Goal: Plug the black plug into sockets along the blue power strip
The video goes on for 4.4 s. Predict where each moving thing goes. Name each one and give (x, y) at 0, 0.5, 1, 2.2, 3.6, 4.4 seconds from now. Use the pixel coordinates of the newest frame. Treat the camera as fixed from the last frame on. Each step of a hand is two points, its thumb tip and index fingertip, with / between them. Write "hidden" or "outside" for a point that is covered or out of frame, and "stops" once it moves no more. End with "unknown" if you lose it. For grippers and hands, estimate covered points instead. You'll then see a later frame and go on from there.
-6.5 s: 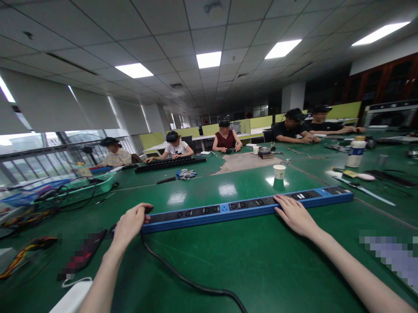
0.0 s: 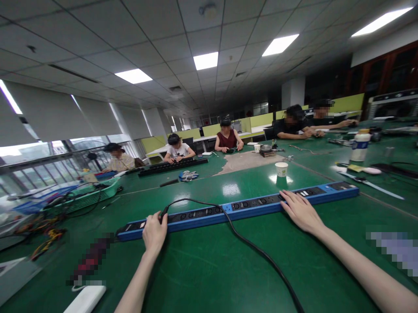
black plug with cord: (162, 216) (163, 214) (161, 216) (165, 216) (171, 212) (171, 211)
left hand: (165, 215)/(161, 213) (166, 215)/(163, 213) (165, 214)/(161, 217) (170, 214)/(166, 216) (176, 212)/(171, 212) (175, 212)/(170, 214)

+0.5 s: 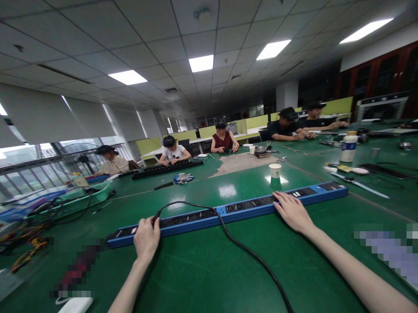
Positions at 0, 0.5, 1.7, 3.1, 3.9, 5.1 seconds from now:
black plug with cord: (155, 218) (153, 221) (158, 220) (164, 216) stops
left hand: (158, 219)/(155, 217) (158, 218)/(154, 221) (163, 218)/(159, 220) (169, 216)/(164, 216) stops

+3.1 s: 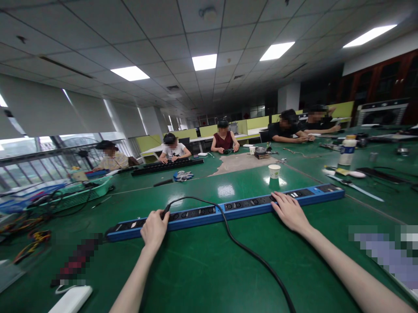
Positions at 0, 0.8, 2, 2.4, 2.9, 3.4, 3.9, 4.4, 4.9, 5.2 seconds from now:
black plug with cord: (164, 212) (164, 211) (165, 211) (164, 212) (160, 207) (178, 209) (181, 212) (186, 214) stops
left hand: (168, 212)/(164, 212) (167, 211)/(163, 213) (167, 211)/(162, 214) (166, 213)/(161, 216) (165, 210)/(159, 211) (178, 213)/(181, 204) (185, 214)/(181, 208) (190, 216)/(193, 209) (190, 219)/(195, 210) (191, 219)/(194, 211)

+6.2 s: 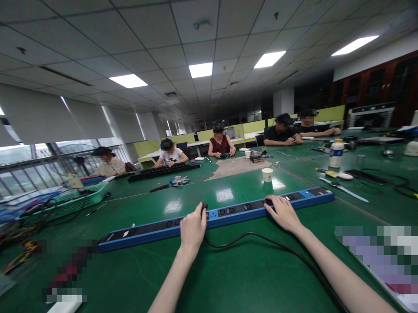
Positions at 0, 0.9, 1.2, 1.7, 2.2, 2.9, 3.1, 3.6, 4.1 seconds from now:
black plug with cord: (203, 209) (212, 215) (212, 215) (212, 215) (235, 207) (238, 208) stops
left hand: (204, 211)/(202, 204) (214, 220)/(212, 210) (214, 219)/(213, 210) (214, 217)/(212, 209) (239, 209)/(237, 205) (240, 210)/(238, 206) (241, 212)/(239, 205) (242, 213)/(240, 206) (232, 218)/(231, 206)

